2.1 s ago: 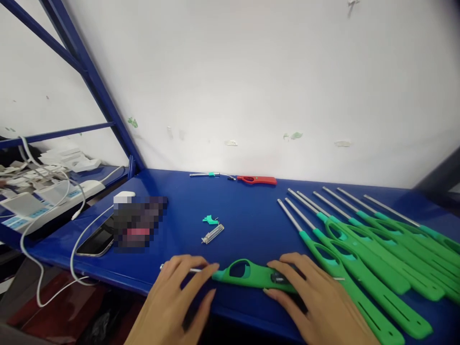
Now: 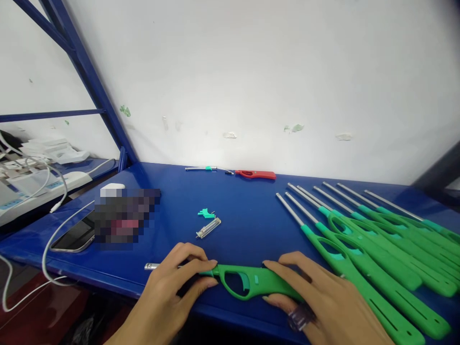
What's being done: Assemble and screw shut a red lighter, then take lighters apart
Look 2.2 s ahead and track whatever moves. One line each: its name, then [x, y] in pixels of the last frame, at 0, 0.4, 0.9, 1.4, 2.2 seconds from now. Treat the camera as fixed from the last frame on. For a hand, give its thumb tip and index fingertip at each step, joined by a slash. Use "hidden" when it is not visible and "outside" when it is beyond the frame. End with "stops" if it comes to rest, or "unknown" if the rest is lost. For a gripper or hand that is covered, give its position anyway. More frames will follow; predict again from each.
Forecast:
screwdriver with translucent purple-red handle: [300, 316] [301, 320] [304, 330] [267, 324] [268, 321]
right hand: [275, 293]/[267, 265] [277, 288]/[269, 270] [275, 300]/[269, 260] [242, 289]/[246, 274] [247, 284]/[251, 277]

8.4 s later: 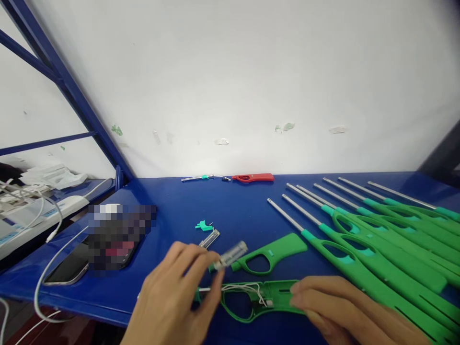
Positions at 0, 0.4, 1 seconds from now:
clear gas tank: [230, 256] [224, 248] [224, 248]
left hand: [216, 268]/[222, 266] [205, 267]/[211, 256] [178, 307]/[208, 286]

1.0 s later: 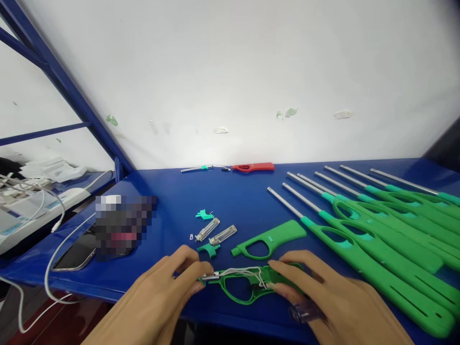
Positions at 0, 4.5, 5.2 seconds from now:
screwdriver with translucent purple-red handle: [305, 312] [323, 255] [331, 245]
green lighter body (main shell): [259, 283] [276, 228] [251, 181]
metal nozzle tube with teal collar and wires: [207, 277] [194, 170] [194, 170]
left hand: [181, 289]/[209, 270] [255, 184]/[252, 181] [251, 189]/[248, 179]
right hand: [288, 281]/[270, 266] [309, 248]/[306, 224] [321, 238]/[312, 226]

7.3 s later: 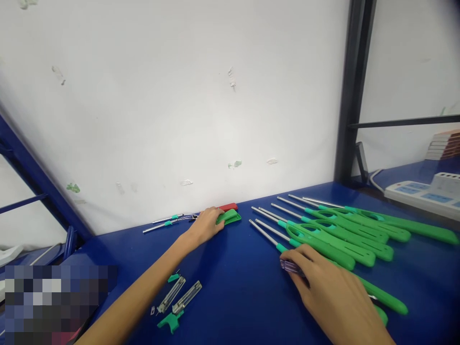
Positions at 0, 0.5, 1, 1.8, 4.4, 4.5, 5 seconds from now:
screwdriver with translucent purple-red handle: [292, 267] [292, 267] [292, 267] [293, 274] hidden [295, 286] [298, 287]
green lighter cover half: [227, 216] [228, 218] [229, 215] [217, 220] stops
left hand: [228, 223]/[226, 216] [230, 224]/[229, 217] [230, 225]/[229, 215] [182, 286]/[196, 266] outside/[235, 317] stops
right hand: [293, 260]/[285, 262] [288, 257]/[284, 264] [289, 258]/[285, 262] [284, 264]/[283, 264] unknown

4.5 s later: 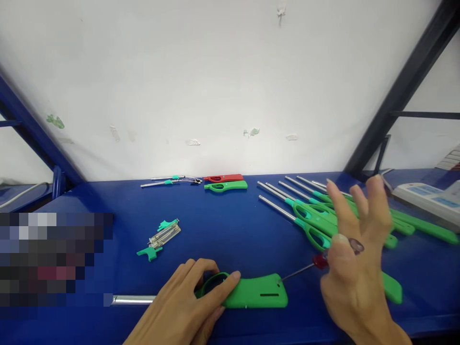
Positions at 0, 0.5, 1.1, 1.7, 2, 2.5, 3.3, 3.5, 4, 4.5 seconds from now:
screwdriver with translucent purple-red handle: [326, 258] [327, 259] [324, 283] [308, 269] [312, 255] [298, 251] [296, 255] [296, 250] [298, 258] [301, 258]
right hand: [329, 236]/[333, 188] [331, 232]/[326, 189] [289, 282]/[284, 253] [302, 262]/[291, 239] [300, 252]/[305, 227] [290, 256]/[291, 233] [290, 265]/[300, 245] [296, 263]/[302, 235] [292, 269]/[302, 247] [288, 265]/[305, 245]

